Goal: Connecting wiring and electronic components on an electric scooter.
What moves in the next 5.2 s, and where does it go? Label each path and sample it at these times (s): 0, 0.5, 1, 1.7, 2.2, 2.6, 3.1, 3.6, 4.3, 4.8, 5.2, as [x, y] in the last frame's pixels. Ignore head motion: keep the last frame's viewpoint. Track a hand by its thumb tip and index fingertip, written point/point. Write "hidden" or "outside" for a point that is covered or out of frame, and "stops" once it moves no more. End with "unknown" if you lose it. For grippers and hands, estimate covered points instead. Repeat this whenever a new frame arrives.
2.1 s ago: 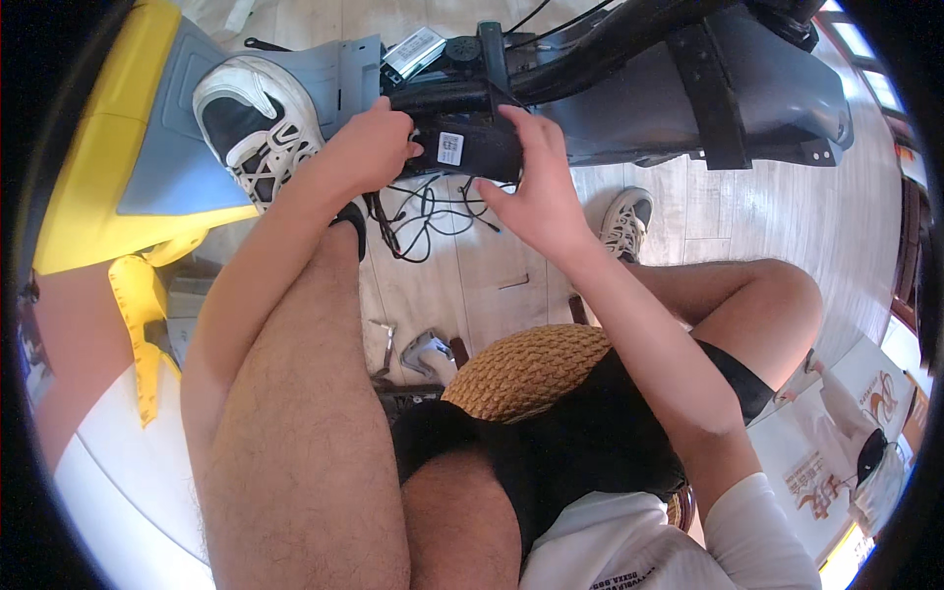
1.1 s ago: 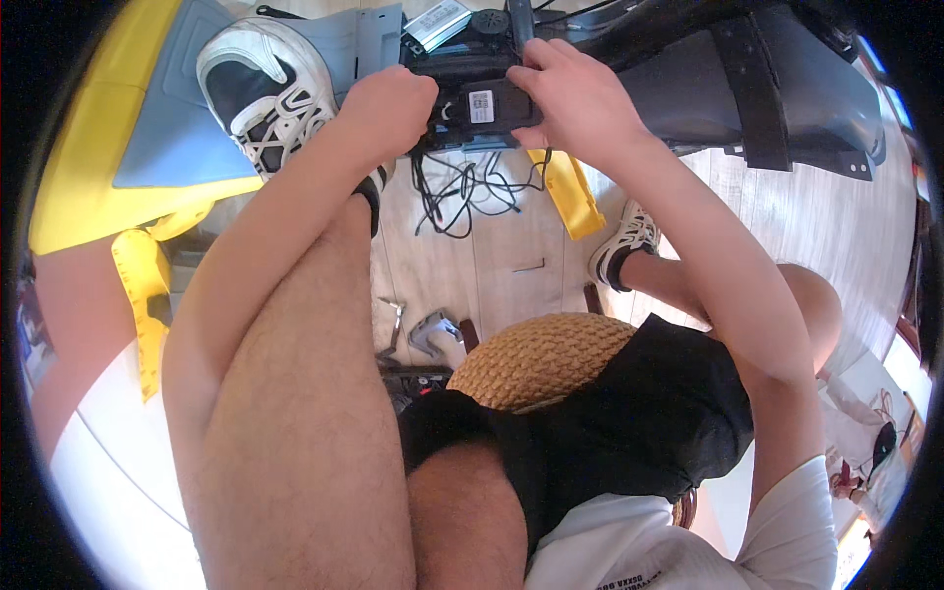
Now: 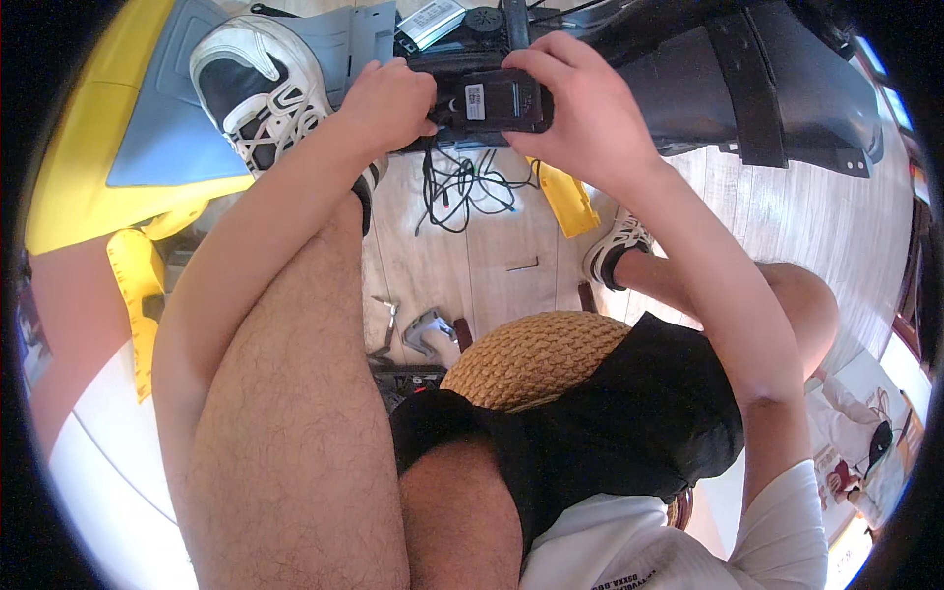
black electronic module with QR label and cable harness: [496, 102] [641, 163] [633, 128] [608, 138] [605, 134] [604, 135] [603, 137] [598, 157] [653, 275] [752, 205] [781, 234]
left hand: [427, 130]/[418, 107] [493, 171]/[471, 176] [493, 66]/[476, 92] [484, 75]/[482, 95] [472, 86]/[488, 80] [460, 85]/[480, 72] [476, 85]/[479, 80] [477, 89]/[480, 83] [453, 207]/[423, 222] outside [721, 30]/[646, 11]
right hand: [519, 124]/[513, 66] [651, 195]/[670, 126] [635, 165]/[673, 113] [608, 173]/[643, 130] [605, 176]/[640, 127] [606, 170]/[641, 127] [606, 177]/[640, 130] [597, 206]/[611, 130] [669, 332]/[626, 239] [728, 281]/[703, 119] [736, 310]/[724, 150]

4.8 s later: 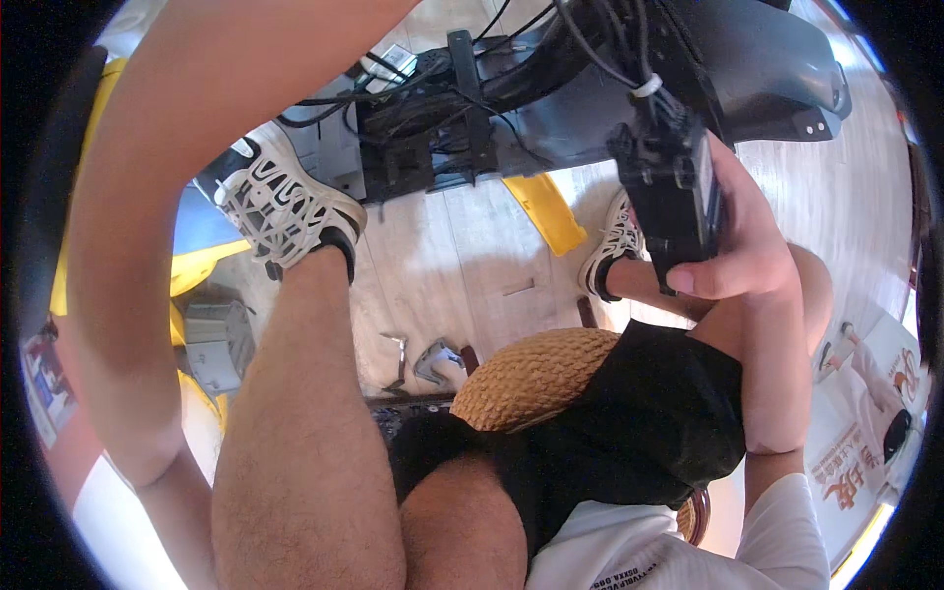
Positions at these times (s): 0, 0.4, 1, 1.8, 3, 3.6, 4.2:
black electronic module with QR label and cable harness: [673, 199] [718, 221] [552, 321] [491, 293] [508, 311] [515, 303] [573, 255]
left hand: outside/[440, 15] [559, 36]/[492, 48] [412, 325]/[368, 319] [368, 197]/[365, 185] [432, 323]/[439, 324] [448, 311]/[455, 313] [482, 291]/[478, 281]
right hand: [675, 281]/[634, 119] [692, 309]/[661, 146] [591, 374]/[567, 294] [512, 380]/[505, 269] [541, 374]/[527, 301] [548, 384]/[541, 318] [617, 323]/[593, 266]

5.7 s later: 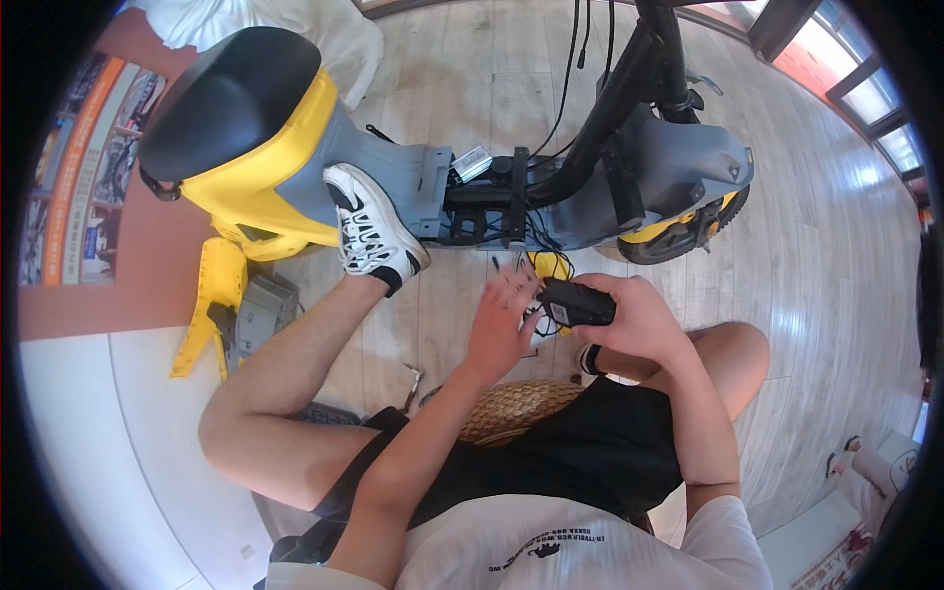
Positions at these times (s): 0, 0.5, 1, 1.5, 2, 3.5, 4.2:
black electronic module with QR label and cable harness: [575, 304] [574, 300] [554, 318] [460, 290] [285, 313] [437, 178] [425, 121]
left hand: [535, 315]/[528, 277] [549, 330]/[544, 319] [537, 361]/[532, 294] [485, 320]/[478, 280] [345, 356]/[328, 272] [456, 211]/[452, 173] [450, 119]/[440, 110]
right hand: [582, 328]/[578, 285] [584, 323]/[580, 283] [561, 340]/[556, 301] [522, 344]/[528, 294] [490, 334]/[487, 319] [524, 257]/[534, 258] [523, 228]/[525, 214]

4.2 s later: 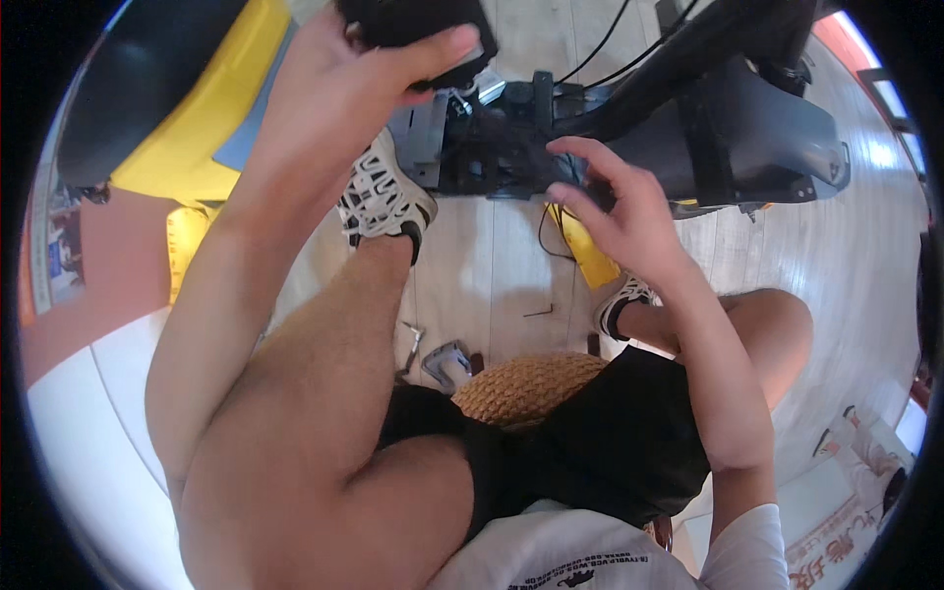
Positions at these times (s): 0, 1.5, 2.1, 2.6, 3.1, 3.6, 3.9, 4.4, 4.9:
black electronic module with QR label and cable harness: [420, 29] [455, 187] [406, 240] [512, 228] [518, 270] [524, 133] [548, 126] [511, 107] [501, 149]
left hand: [467, 25]/[446, 13] [457, 215]/[448, 168] [431, 253]/[411, 231] [497, 260]/[482, 222] [490, 263]/[494, 226] [514, 152]/[535, 122] [547, 135]/[557, 117] [504, 130]/[520, 92] [499, 146]/[536, 129]
right hand: [563, 189]/[566, 168] [507, 224]/[504, 219] [514, 297]/[522, 282] [523, 279]/[517, 255] [532, 207]/[530, 203] [495, 212]/[507, 209] [507, 188]/[517, 189] [508, 189]/[514, 184] [510, 198]/[497, 187]

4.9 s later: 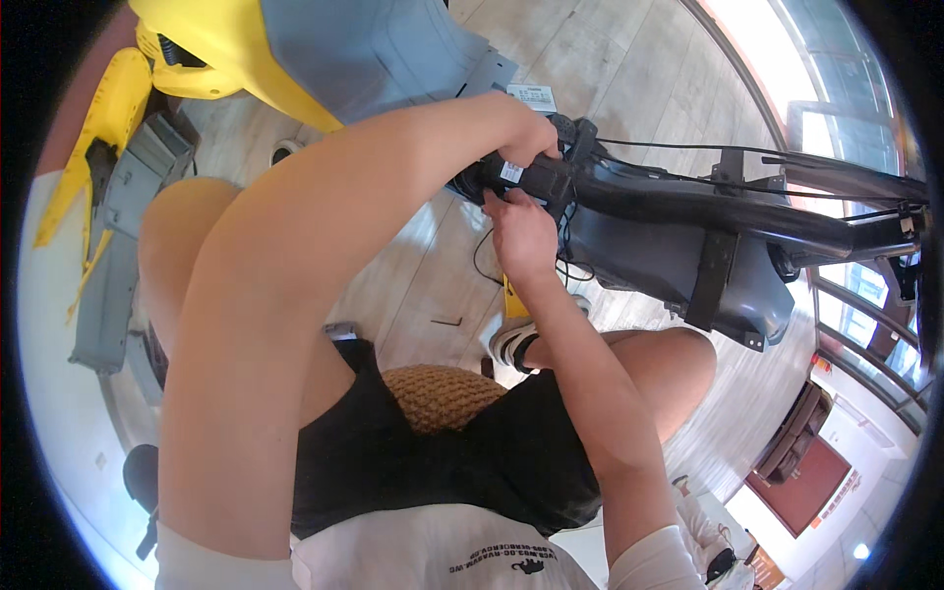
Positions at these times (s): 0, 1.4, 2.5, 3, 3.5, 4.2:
left hand: [517, 165]/[553, 167] [454, 183]/[459, 188] [465, 179]/[453, 180] [458, 183]/[442, 183] [450, 195]/[460, 195] [452, 199]/[458, 201]
right hand: [499, 217]/[489, 200] [501, 208]/[492, 192] [495, 228]/[476, 205] [487, 227]/[477, 205] [488, 229]/[474, 201] [484, 227]/[470, 201]

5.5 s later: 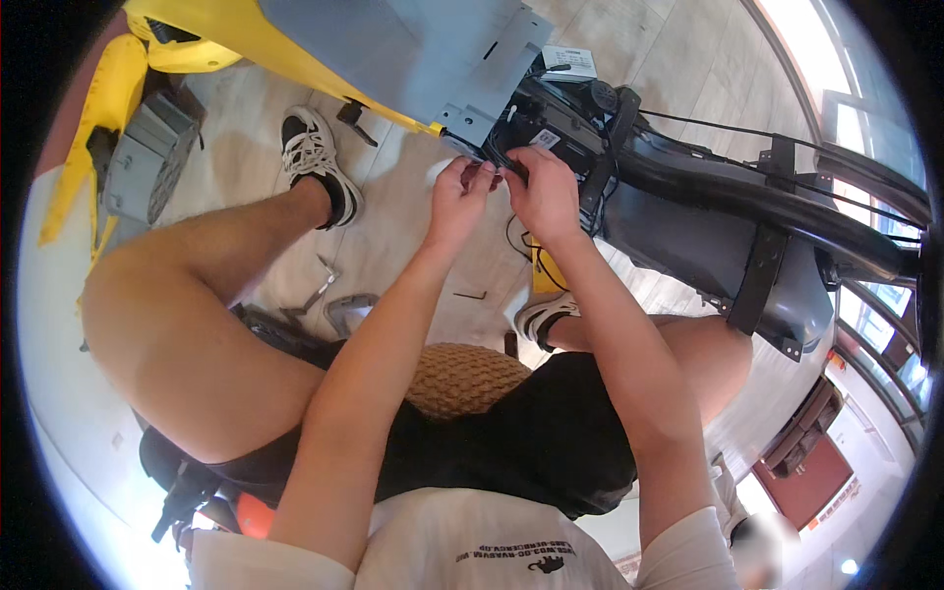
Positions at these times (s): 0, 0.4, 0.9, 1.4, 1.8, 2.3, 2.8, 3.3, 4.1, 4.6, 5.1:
left hand: [491, 165]/[492, 166] [491, 163]/[490, 173] [490, 160]/[490, 166] [485, 154]/[488, 161] [484, 155]/[481, 155] [484, 154]/[479, 159] [479, 154]/[474, 158] [491, 161]/[474, 164] [486, 158]/[462, 149] [488, 150]/[465, 140] [485, 149]/[464, 140]

